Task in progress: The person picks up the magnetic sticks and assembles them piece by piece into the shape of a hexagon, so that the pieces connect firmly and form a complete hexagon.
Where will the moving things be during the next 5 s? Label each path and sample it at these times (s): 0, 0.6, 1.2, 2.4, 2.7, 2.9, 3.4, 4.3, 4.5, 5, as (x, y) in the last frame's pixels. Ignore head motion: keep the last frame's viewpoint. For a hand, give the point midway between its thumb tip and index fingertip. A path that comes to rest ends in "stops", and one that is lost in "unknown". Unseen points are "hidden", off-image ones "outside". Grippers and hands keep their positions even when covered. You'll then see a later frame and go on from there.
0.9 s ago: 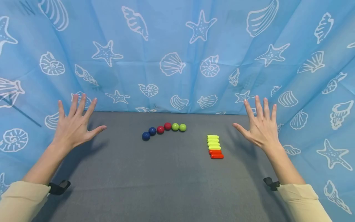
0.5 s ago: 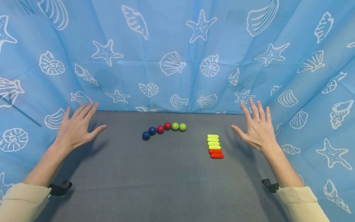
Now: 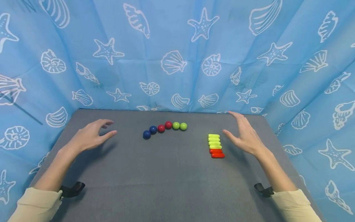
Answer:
blue magnetic ball: (147, 134) (147, 134) (147, 134) (147, 139) (150, 148) (152, 154) (153, 169) stops
left hand: (118, 127) (140, 135) (148, 133) (151, 140) (154, 148) (156, 155) (157, 169) stops
right hand: (229, 122) (216, 129) (213, 130) (215, 129) (215, 129) (216, 129) (219, 128) (220, 134) stops

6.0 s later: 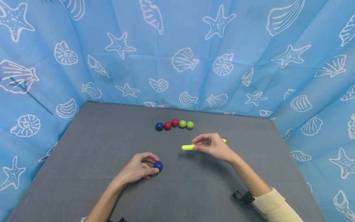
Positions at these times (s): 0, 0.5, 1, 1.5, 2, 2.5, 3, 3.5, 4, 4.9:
blue magnetic ball: (158, 166) (158, 166) (157, 166) (154, 164) stops
yellow magnetic stick: (188, 147) (170, 159) (167, 162) (163, 163) stops
blue magnetic ball: (159, 126) (159, 126) (159, 126) (159, 126) (159, 126) (159, 126) (159, 127) (159, 128) (158, 127) (169, 135)
right hand: (197, 147) (179, 157) (175, 161) (171, 161) (169, 155) (168, 129) (163, 124) (162, 126) (161, 126) (173, 135)

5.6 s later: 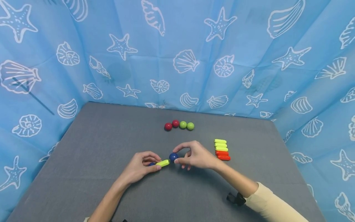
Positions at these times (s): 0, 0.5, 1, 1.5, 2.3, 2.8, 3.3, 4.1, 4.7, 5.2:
yellow magnetic stick: (220, 141) (220, 141) (220, 141) (220, 141) (220, 141) (220, 141) (220, 141) (210, 138) (189, 151) (180, 159)
left hand: (165, 163) (168, 163) (173, 160) stops
right hand: (178, 159) (176, 162) (176, 161) (179, 157) (219, 132) (227, 139) (227, 141) (218, 139) (197, 151) (188, 158)

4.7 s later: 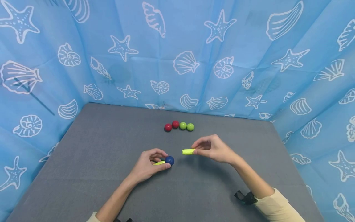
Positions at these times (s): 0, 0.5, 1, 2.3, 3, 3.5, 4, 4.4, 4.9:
blue magnetic ball: (169, 161) (169, 161) (166, 161) (160, 160) stops
yellow magnetic stick: (189, 152) (180, 159) (177, 159) (171, 159) stops
red magnetic ball: (168, 128) (168, 128) (168, 128) (168, 128) (168, 127) (166, 129) (171, 131) (178, 139) (183, 154)
right hand: (197, 152) (188, 158) (185, 158) (178, 134) (171, 127) (170, 130) (174, 132) (182, 140) (188, 155)

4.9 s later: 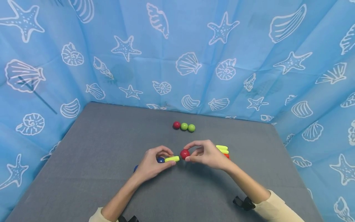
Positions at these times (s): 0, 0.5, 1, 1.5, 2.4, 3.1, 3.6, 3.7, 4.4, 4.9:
blue magnetic ball: (136, 169) (135, 170) (130, 172) stops
yellow magnetic stick: (172, 159) (170, 160) (166, 162) stops
red magnetic ball: (185, 154) (183, 159) (176, 161) stops
yellow magnetic stick: (222, 147) (222, 147) (222, 147) (222, 147) (222, 147) (221, 147) (222, 143) (221, 142) (201, 150) (188, 161)
right hand: (189, 156) (187, 160) (182, 161) (187, 159) (225, 139) (227, 147) (228, 144) (228, 143) (209, 151) (196, 161)

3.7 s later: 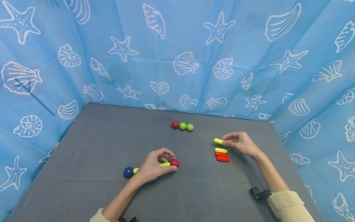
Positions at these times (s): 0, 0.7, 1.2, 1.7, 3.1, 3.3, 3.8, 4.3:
blue magnetic ball: (128, 173) (128, 173) (128, 173) (128, 172) (117, 178) stops
yellow magnetic stick: (136, 170) (136, 170) (136, 170) (136, 170) (130, 174) stops
red magnetic ball: (175, 163) (174, 163) (175, 163) (174, 162) (165, 162) stops
yellow magnetic stick: (219, 141) (199, 150) (187, 161) (185, 162) (176, 163) stops
right hand: (226, 142) (207, 151) (194, 161) (192, 161) (184, 150) (185, 138) (179, 123) (178, 124)

